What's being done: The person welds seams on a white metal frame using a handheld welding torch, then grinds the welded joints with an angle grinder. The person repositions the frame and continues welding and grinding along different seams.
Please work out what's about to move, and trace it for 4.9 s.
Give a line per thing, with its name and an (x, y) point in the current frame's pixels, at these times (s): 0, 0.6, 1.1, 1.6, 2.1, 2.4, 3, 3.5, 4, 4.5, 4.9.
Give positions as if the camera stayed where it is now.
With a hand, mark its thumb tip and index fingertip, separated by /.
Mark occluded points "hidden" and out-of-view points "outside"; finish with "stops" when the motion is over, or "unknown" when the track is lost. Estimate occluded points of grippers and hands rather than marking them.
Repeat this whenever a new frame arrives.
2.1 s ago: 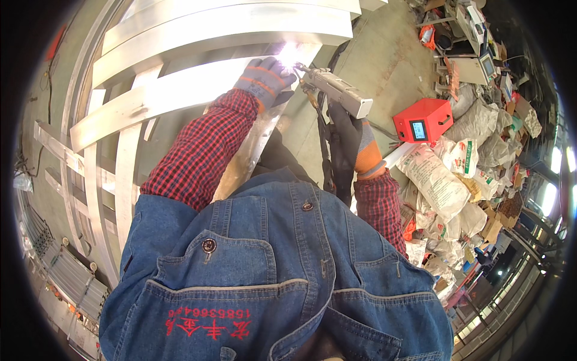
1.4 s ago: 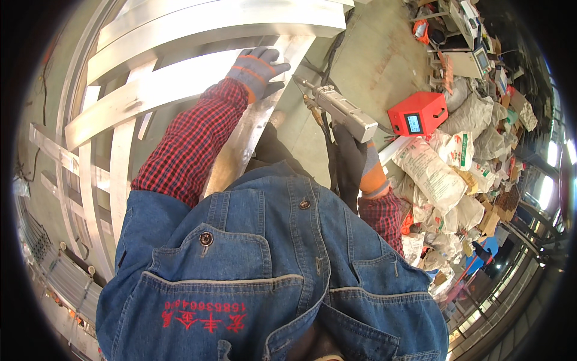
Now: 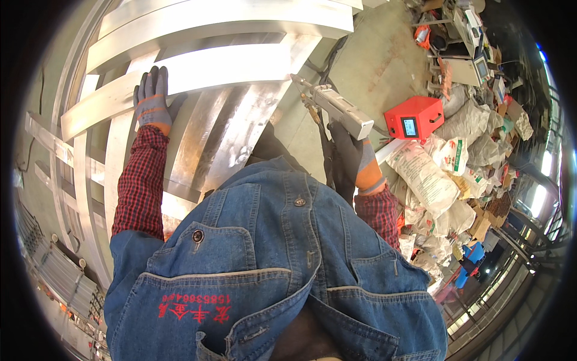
silver handheld welding torch: (340, 109) (340, 108) (338, 109) (341, 117) (361, 132) (368, 137) (364, 131) (358, 132) (354, 123) (364, 87) (347, 63)
long rectangular aluminum tube: (168, 79) (169, 79) (168, 78) (169, 77) (173, 77) (178, 90) (174, 88) (166, 79) (170, 64) (173, 69) (167, 73)
left hand: (177, 93)/(162, 67) (175, 93)/(162, 66) (177, 92)/(162, 67) (177, 96)/(160, 66) (154, 104)/(149, 59) (158, 105)/(156, 77) (191, 99)/(190, 53) (186, 71)/(184, 50) (219, 53)/(225, 32) (282, 65)/(293, 51) (285, 67)/(291, 53)
right hand: (334, 125)/(330, 117) (333, 123)/(330, 118) (333, 122)/(329, 117) (333, 135)/(332, 126) (339, 157)/(338, 146) (346, 158)/(344, 150) (355, 148)/(346, 152) (344, 149)/(348, 135) (342, 138)/(347, 125) (355, 96)/(349, 95) (336, 71)/(334, 76)

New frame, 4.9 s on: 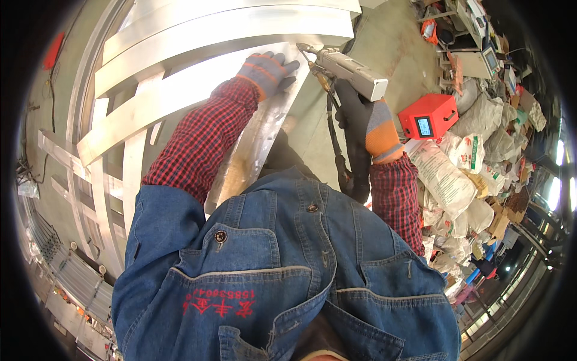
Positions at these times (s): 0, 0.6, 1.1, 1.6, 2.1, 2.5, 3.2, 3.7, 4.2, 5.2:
silver handheld welding torch: (349, 73) (341, 64) (341, 64) (340, 65) (340, 65) (339, 66) (341, 72) (342, 77) (343, 82) (345, 92)
left hand: (291, 79)/(295, 64) (293, 79)/(298, 66) (293, 79)/(298, 66) (294, 79)/(299, 65) (294, 79)/(299, 65) (294, 78)/(299, 65) (293, 79)/(298, 64) (295, 81)/(278, 72) (279, 78)/(277, 74) (291, 79)/(277, 72)
right hand: (338, 84)/(337, 87) (329, 75)/(330, 81) (331, 73)/(329, 83) (331, 73)/(329, 84) (328, 75)/(331, 87) (329, 76)/(331, 89) (332, 82)/(333, 91) (332, 87)/(333, 94) (333, 92)/(334, 100) (333, 102)/(336, 110)

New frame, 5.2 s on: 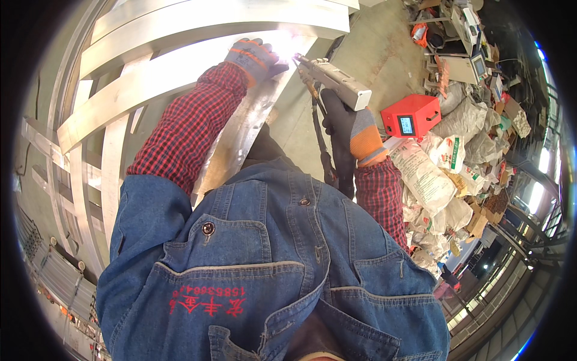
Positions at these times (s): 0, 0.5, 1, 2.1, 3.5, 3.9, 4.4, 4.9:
silver handheld welding torch: (337, 83) (337, 88) (343, 99) (345, 71) (338, 54) (337, 54) (338, 55) (338, 59)
left hand: (282, 67)/(268, 60) (283, 68)/(267, 60) (220, 80)/(209, 53) (157, 67)/(152, 63) (149, 66)/(152, 59) stops
right hand: (325, 92)/(326, 100) (326, 98)/(324, 106) (332, 112)/(330, 116) (332, 79)/(331, 85) (325, 62)/(325, 73) (324, 62)/(325, 72) (325, 64)/(324, 73) (326, 69)/(326, 75)

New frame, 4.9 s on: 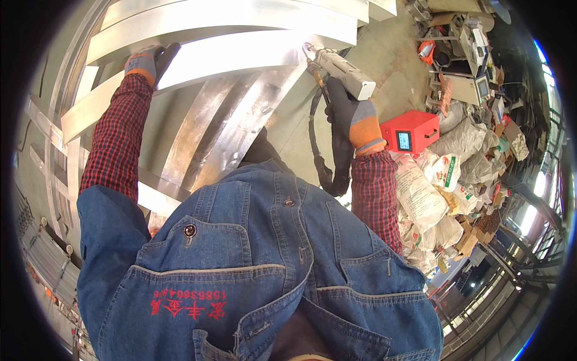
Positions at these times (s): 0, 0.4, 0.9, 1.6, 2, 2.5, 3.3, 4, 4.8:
silver handheld welding torch: (342, 72) (343, 77) (343, 82) (343, 88) (342, 92) (352, 103) (356, 103) (345, 82) (343, 80)
right hand: (329, 81)/(328, 86) (329, 86)/(329, 91) (329, 90)/(331, 93) (330, 97)/(330, 101) (329, 102)/(329, 106) (339, 114)/(336, 116) (342, 111)/(339, 115) (332, 89)/(330, 92) (330, 88)/(329, 91)

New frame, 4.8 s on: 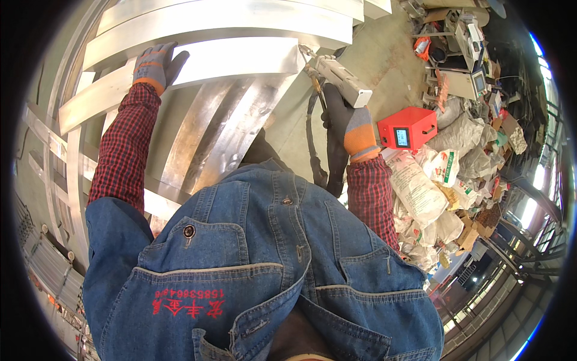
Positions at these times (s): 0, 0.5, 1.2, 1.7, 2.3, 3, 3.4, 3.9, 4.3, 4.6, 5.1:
silver handheld welding torch: (340, 79) (340, 80) (341, 84) (340, 89) (340, 95) (340, 100) (340, 105) (349, 107) (353, 101) (350, 86) (346, 79)
left hand: (183, 54)/(172, 43) (183, 54)/(172, 44) (185, 53)/(172, 43) (185, 52)/(173, 42) (186, 52)/(173, 41) (185, 51)/(173, 41) (184, 52)/(172, 39) (179, 84)/(179, 40) (188, 57)/(180, 44) (188, 52)/(174, 44) (188, 52)/(173, 45)
right hand: (327, 87)/(326, 91) (327, 87)/(325, 92) (327, 92)/(326, 99) (326, 97)/(325, 101) (326, 103)/(325, 107) (327, 109)/(326, 112) (328, 115)/(327, 119) (335, 118)/(333, 122) (338, 110)/(335, 114) (335, 93)/(332, 99) (331, 89)/(329, 96)

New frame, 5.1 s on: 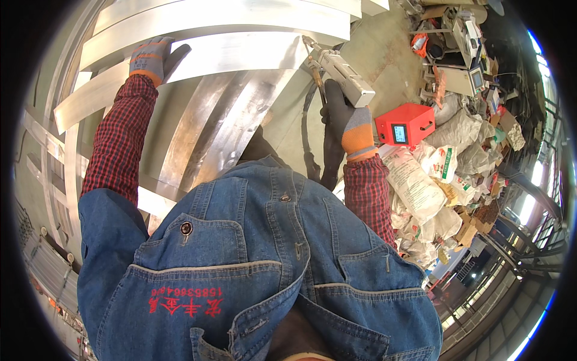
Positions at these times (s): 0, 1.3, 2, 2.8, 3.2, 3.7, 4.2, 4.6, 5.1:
silver handheld welding torch: (343, 75) (341, 75) (341, 77) (340, 84) (340, 88) (339, 94) (338, 99) (337, 104) (335, 108)
right hand: (328, 85)/(326, 92) (326, 82)/(325, 90) (326, 86)/(325, 92) (325, 93)/(324, 98) (324, 97)/(324, 103) (324, 103)/(324, 106) (323, 108)/(323, 112) (323, 111)/(322, 114) (322, 123)/(322, 125)

